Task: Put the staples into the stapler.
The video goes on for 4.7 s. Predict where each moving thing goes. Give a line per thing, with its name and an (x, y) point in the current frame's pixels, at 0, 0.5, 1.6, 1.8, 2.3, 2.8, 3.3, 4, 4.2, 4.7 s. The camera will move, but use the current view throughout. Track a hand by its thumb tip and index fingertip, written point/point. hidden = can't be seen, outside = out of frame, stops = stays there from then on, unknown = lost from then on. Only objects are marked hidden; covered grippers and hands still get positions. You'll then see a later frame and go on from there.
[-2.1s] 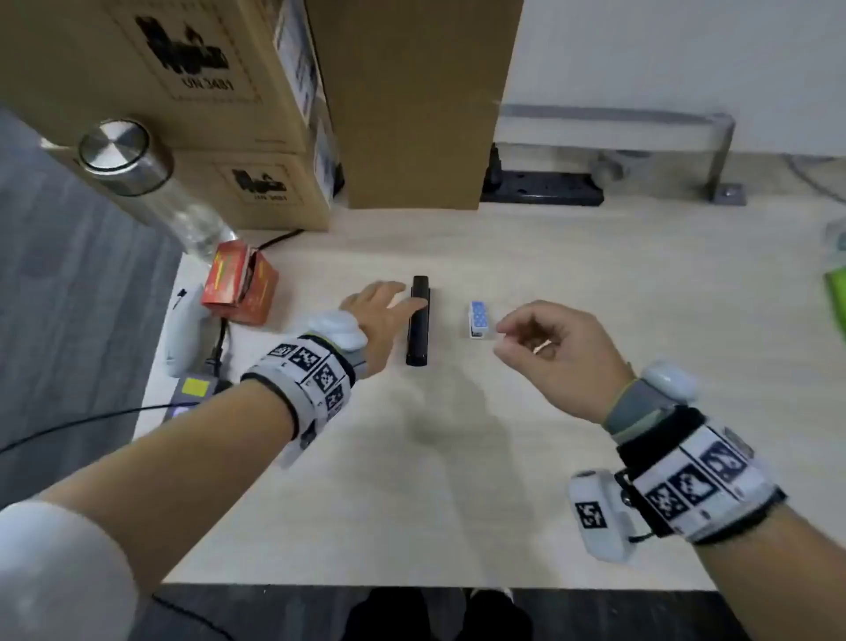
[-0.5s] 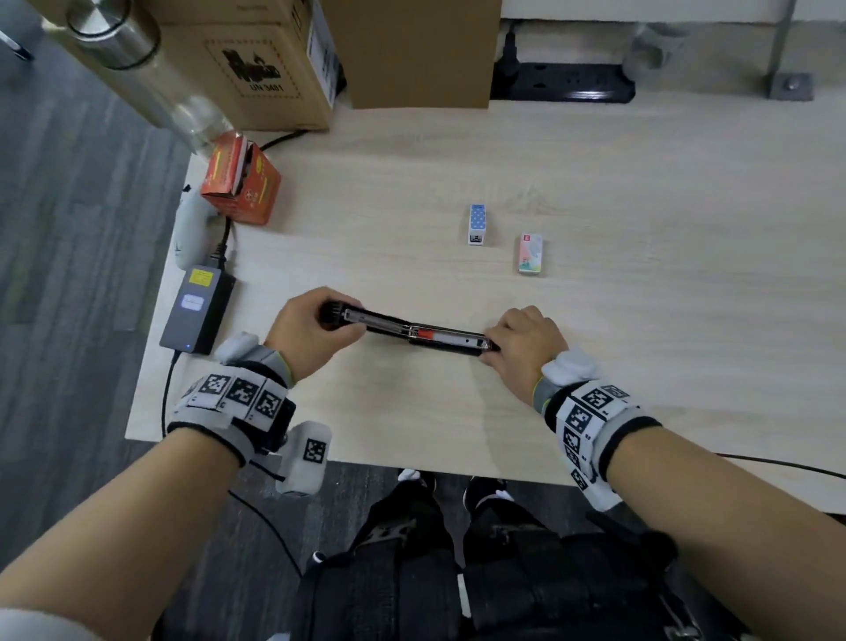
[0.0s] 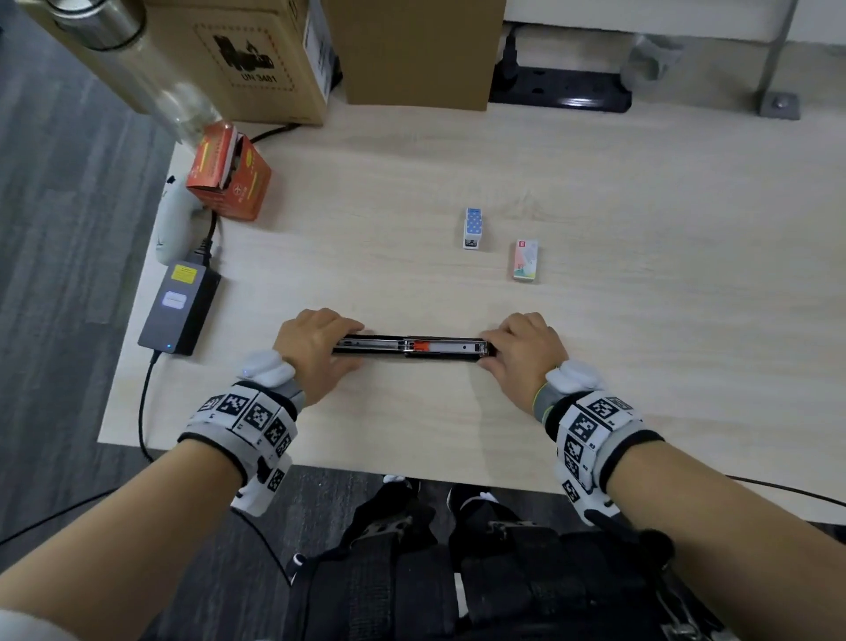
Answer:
black stapler: (410, 346) (430, 336) stops
small staple box: (526, 259) (524, 261) (465, 360) (457, 364) (436, 371) (425, 375) (429, 379) (435, 385) stops
left hand: (360, 363)/(359, 331) (408, 348)/(410, 328) (447, 356)/(432, 347) (436, 357)/(428, 359) (411, 362)/(417, 374) (396, 369)/(399, 382) (413, 379)/(395, 364) (432, 400)/(428, 372) stops
right hand: (480, 363)/(485, 345) (515, 278)/(537, 250) (467, 379)/(463, 347) (460, 384)/(454, 354) (449, 395)/(456, 371) (455, 393)/(456, 375) (449, 393)/(458, 365) (452, 384)/(447, 377) (460, 391)/(450, 375) (458, 394)/(450, 379)

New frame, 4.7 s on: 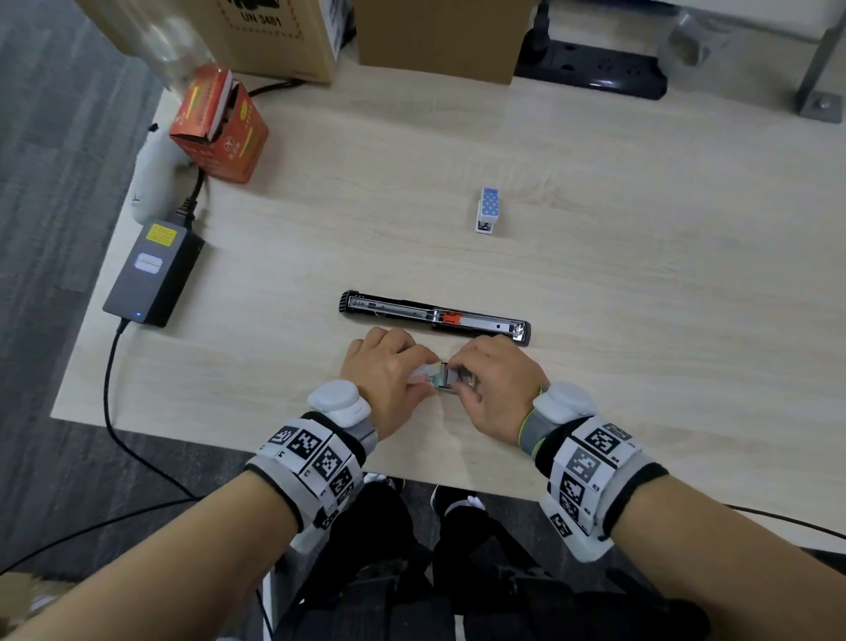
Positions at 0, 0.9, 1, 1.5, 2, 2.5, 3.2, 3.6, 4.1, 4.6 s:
black stapler: (436, 317) (436, 317) (436, 317) (436, 317) (435, 313) (418, 312) stops
small staple box: (435, 377) (437, 374) (437, 374) (437, 374) (437, 374) (437, 374) (437, 374) (438, 374) (451, 369) (446, 369)
strip of staples: hidden (467, 328) (476, 309) (491, 297) (479, 319) (460, 319) (456, 317) (456, 317) (456, 317) hidden
left hand: (432, 391)/(430, 362) (456, 334)/(454, 312) (472, 319)/(471, 304) (476, 288)/(475, 287) (454, 325)/(453, 311) (440, 321)/(440, 307) (446, 328)/(438, 304) (444, 393)/(440, 365) (457, 362)/(462, 334) (470, 316)/(472, 324)
right hand: (461, 388)/(454, 372) (480, 334)/(489, 340) (483, 310)/(490, 317) (490, 305)/(488, 297) (478, 325)/(476, 320) (461, 332)/(459, 310) (477, 336)/(476, 332) (468, 379)/(466, 375) (480, 353)/(492, 340) (471, 339)/(485, 328)

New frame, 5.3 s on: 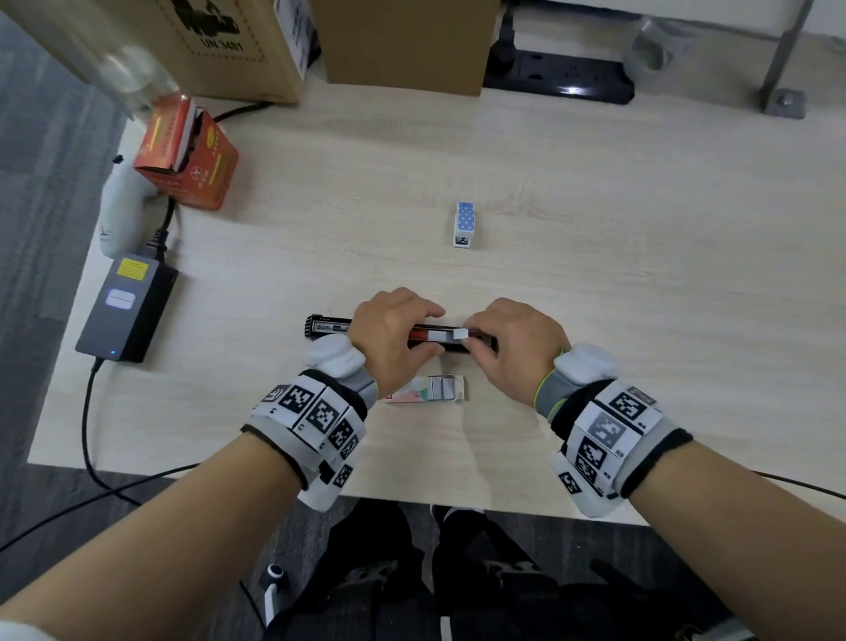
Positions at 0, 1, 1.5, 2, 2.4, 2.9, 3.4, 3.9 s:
strip of staples: hidden hidden hidden (440, 376) (459, 348) (484, 332) (479, 336) (467, 339)
left hand: (442, 349)/(440, 318) (441, 350)/(441, 324) (431, 406)/(420, 380) (435, 403)/(425, 377) (460, 352)/(461, 344) (469, 327)/(463, 311) (442, 342)/(447, 329) (443, 343)/(446, 330)
right hand: (466, 339)/(464, 335) (475, 363)/(477, 351) (449, 386)/(447, 379) (451, 382)/(447, 374) (467, 346)/(474, 332) (490, 340)/(485, 315) (489, 344)/(481, 317) (482, 361)/(479, 338)

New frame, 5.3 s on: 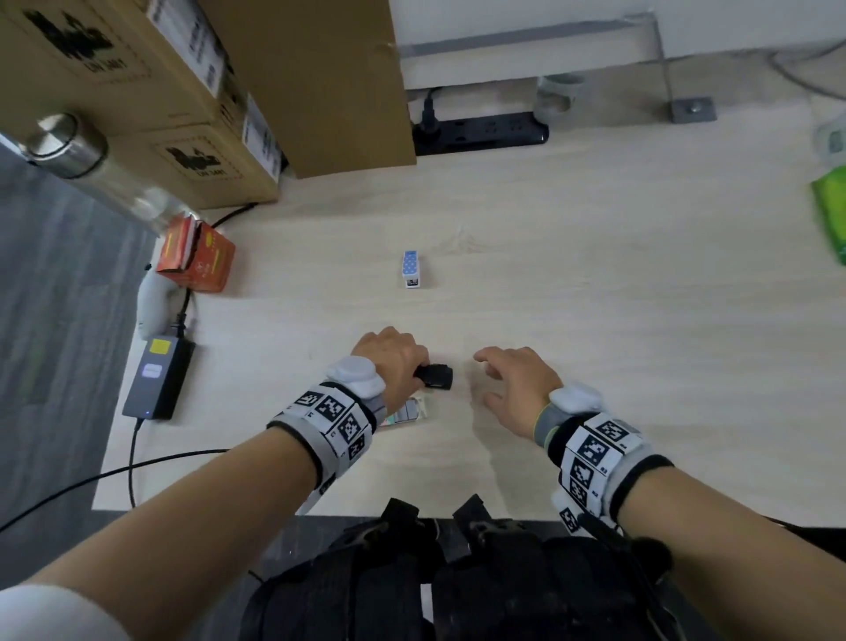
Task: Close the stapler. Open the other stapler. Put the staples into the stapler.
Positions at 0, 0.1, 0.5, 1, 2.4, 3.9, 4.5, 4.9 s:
black stapler: (426, 377) (430, 378) (426, 380) (421, 373) (315, 273) stops
small blue dotted stapler: (411, 268) (411, 268) (411, 268) (411, 268) (411, 268) (401, 363) (387, 362) (392, 359)
small staple box: (403, 412) (403, 412) (403, 412) (403, 412) (403, 412) (403, 412) (403, 412) (414, 398)
left hand: (426, 375)/(428, 366) (424, 374)/(423, 368) (413, 381)/(424, 368) (387, 368)/(415, 349) (364, 257)/(402, 243) (379, 372)/(376, 361) (384, 443)/(382, 397) (400, 411)/(402, 386)
right hand: (485, 392)/(478, 356) (482, 391)/(475, 356) (490, 387)/(476, 352) (490, 385)/(480, 352) (468, 362)/(475, 336) (432, 367)/(425, 338) (420, 385)/(409, 359) (431, 394)/(424, 371)

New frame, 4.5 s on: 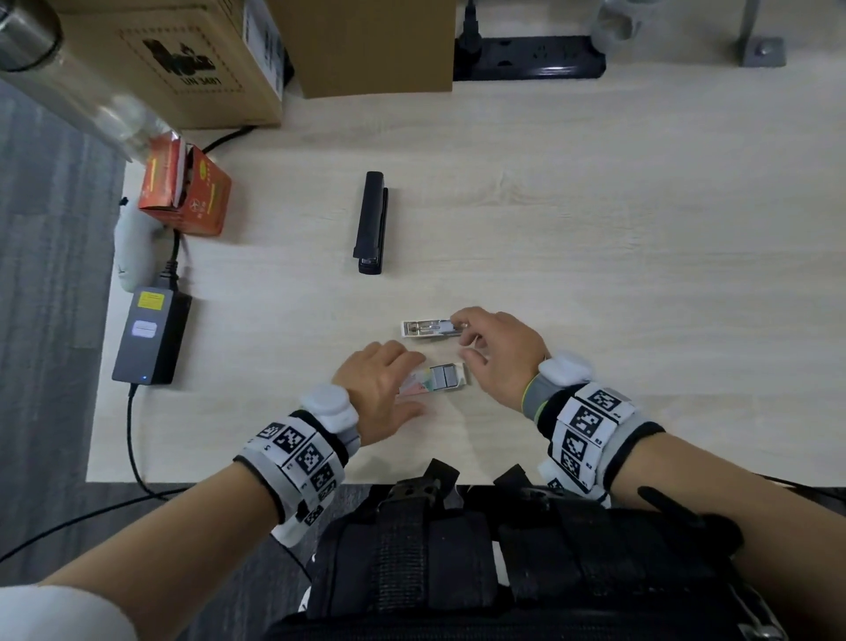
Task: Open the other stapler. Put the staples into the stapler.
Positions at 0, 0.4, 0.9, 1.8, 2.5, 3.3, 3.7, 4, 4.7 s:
small staple box: (431, 379) (448, 363) (451, 373) (440, 375) (450, 370) stops
strip of staples: hidden hidden hidden hidden (497, 308) (473, 323) (464, 328) (463, 326) hidden
left hand: (425, 412)/(419, 363) (440, 379)/(442, 352) (441, 389)/(443, 362) (437, 392)/(440, 366) (467, 348)/(463, 325) (436, 332)/(431, 291) (424, 324)/(419, 312) (428, 326)/(423, 311) (434, 334)/(429, 320)
right hand: (464, 352)/(453, 323) (475, 362)/(467, 336) (488, 365)/(473, 337) (461, 379)/(447, 354) (479, 330)/(481, 310) (481, 329)/(472, 306) (471, 333)/(461, 312) (468, 335)/(466, 311) (478, 328)/(465, 315)

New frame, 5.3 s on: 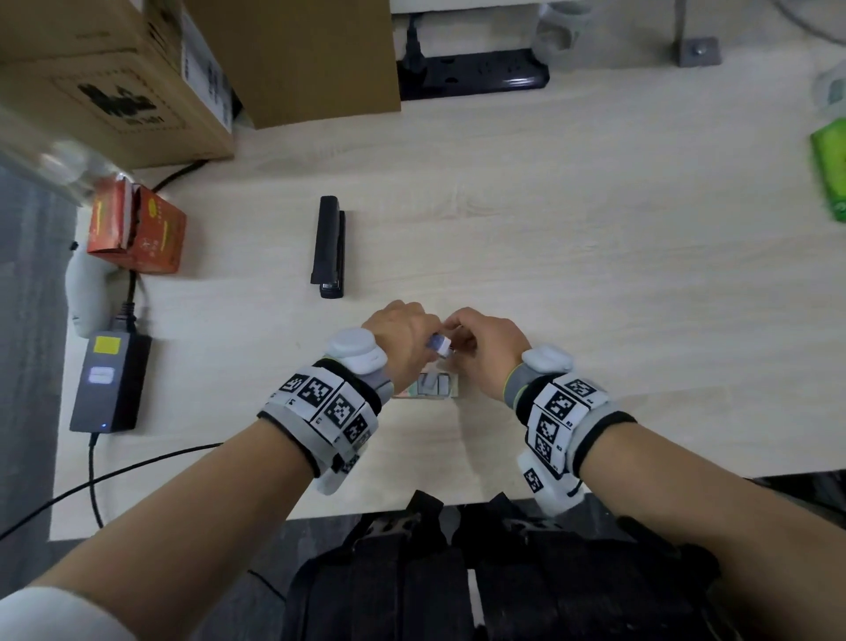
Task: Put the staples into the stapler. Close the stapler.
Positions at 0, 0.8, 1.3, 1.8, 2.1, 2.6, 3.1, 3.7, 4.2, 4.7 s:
small blue dotted stapler: (438, 344) (452, 340) (442, 285) (415, 246) (410, 240) stops
small staple box: (426, 385) (426, 385) (426, 385) (426, 385) (426, 385) (416, 384) (410, 385) (437, 350) (434, 349) (442, 352)
left hand: (439, 344)/(436, 339) (448, 338)/(433, 340) (420, 275)/(431, 275) (397, 240)/(434, 218) (420, 328)/(424, 306) (407, 399)/(407, 374) (409, 398)/(411, 372) (426, 361)/(433, 335) (443, 361)/(449, 335) (458, 368)/(461, 340)
right hand: (451, 356)/(444, 331) (477, 343)/(470, 322) (492, 345)/(486, 319) (491, 357)/(489, 335) (467, 375)/(455, 350) (443, 390)/(429, 369) (437, 392)/(426, 374) (468, 338)/(457, 345) (443, 350)/(456, 359) (446, 349)/(456, 365)

